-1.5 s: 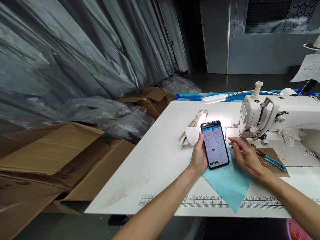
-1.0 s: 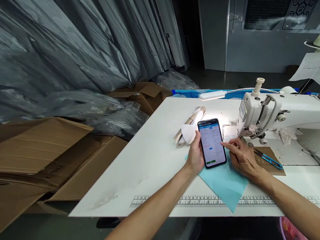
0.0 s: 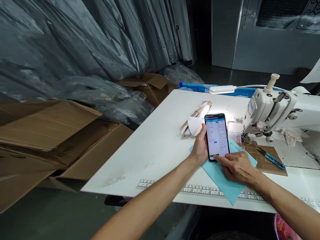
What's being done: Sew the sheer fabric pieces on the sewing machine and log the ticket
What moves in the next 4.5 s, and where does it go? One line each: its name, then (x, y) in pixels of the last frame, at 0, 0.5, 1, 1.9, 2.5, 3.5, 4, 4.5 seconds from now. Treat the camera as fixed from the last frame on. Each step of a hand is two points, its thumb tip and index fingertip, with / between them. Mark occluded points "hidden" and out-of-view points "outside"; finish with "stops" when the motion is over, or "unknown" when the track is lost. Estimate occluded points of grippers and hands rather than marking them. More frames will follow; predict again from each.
black smartphone: (218, 137) (217, 138) (216, 138) (214, 139) (216, 142) (219, 178) (227, 198) (231, 188)
left hand: (204, 122)/(218, 123) (203, 122)/(217, 124) (203, 121)/(215, 123) (203, 120)/(215, 122) (202, 121)/(218, 126) (224, 194)/(230, 181) unknown
right hand: (224, 162)/(215, 158) (232, 156)/(220, 156) (236, 155)/(223, 152) (223, 139)/(214, 126) (223, 146)/(224, 154) (228, 162)/(234, 177) (242, 180)/(240, 198) (249, 179)/(236, 186)

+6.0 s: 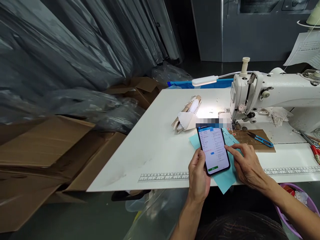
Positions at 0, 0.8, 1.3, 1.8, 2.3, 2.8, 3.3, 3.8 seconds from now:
black smartphone: (213, 149) (212, 149) (212, 148) (213, 147) (263, 164) (265, 124) (265, 128) (265, 128)
light blue paper ticket with QR codes: (220, 160) (220, 160) (220, 160) (220, 160) (225, 159) (229, 158) (236, 164) (238, 164)
right hand: (237, 157)/(225, 146) (240, 158)/(228, 148) (229, 177)/(214, 171) (232, 162)/(231, 138) (254, 192)/(276, 150) (260, 138)/(268, 127) (311, 137)/(303, 134) outside

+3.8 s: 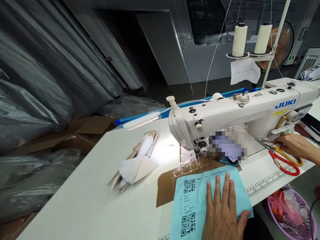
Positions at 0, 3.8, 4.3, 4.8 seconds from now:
light blue paper ticket with QR codes: (210, 203) (216, 213) (218, 215) (215, 223)
left hand: (244, 208)/(234, 181) (227, 233)/(218, 210) (228, 238)/(221, 210) (226, 235)/(218, 209)

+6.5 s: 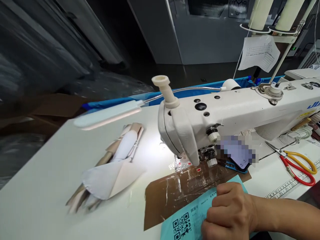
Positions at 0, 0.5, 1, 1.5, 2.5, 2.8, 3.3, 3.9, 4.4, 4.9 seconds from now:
light blue paper ticket with QR codes: hidden hidden (211, 230) outside (214, 238) (214, 238) (213, 238) outside outside outside
brown pencil: hidden hidden (236, 166) (247, 175) (247, 182) (248, 180) (249, 180) (250, 182) (248, 194) (243, 208)
right hand: (192, 239)/(221, 235) (202, 235)/(217, 232) (212, 179)/(208, 191) (221, 201)/(219, 208) (220, 208)/(224, 220) (221, 204)/(225, 217) (220, 203)/(225, 217) (221, 203)/(227, 216) (206, 224)/(216, 226) (219, 236)/outside

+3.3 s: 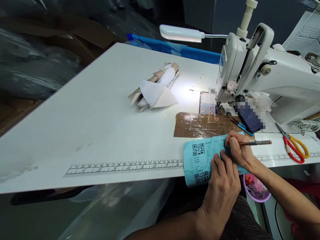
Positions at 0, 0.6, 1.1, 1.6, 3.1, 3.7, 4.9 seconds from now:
black smartphone: (250, 117) (250, 117) (250, 117) (250, 117) (247, 114) (178, 219) outside
light blue paper ticket with QR codes: (215, 159) (215, 160) (217, 161) (218, 160) (207, 134) stops
brown pencil: (249, 143) (249, 145) (245, 150) (237, 157) (273, 130) stops
left hand: (231, 171)/(228, 156) (232, 170)/(227, 156) (230, 170)/(226, 157) (231, 172)/(228, 156) (221, 191)/(228, 171) (136, 216)/(183, 178) outside/(173, 193)
right hand: (231, 137)/(230, 147) (231, 138)/(232, 147) (220, 141)/(224, 148) (226, 151)/(219, 158) (242, 122)/(248, 112) (178, 236)/(214, 190) outside/(188, 239)

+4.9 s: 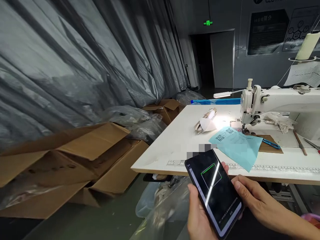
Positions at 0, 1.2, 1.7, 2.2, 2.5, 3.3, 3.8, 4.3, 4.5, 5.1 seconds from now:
black smartphone: (214, 191) (227, 141) (230, 144) (229, 160) (222, 218) (236, 199) stops
left hand: (192, 182)/(221, 167) (230, 161)/(231, 155) unknown
right hand: (232, 181)/(232, 199) (234, 127)/(241, 146) (239, 133)/(246, 152) (246, 148)/(242, 169) (240, 207)/(239, 225) (255, 206)/(248, 195) (246, 192)/(241, 183) (243, 192)/(238, 182) (245, 195)/(240, 183) (244, 200)/(240, 188)

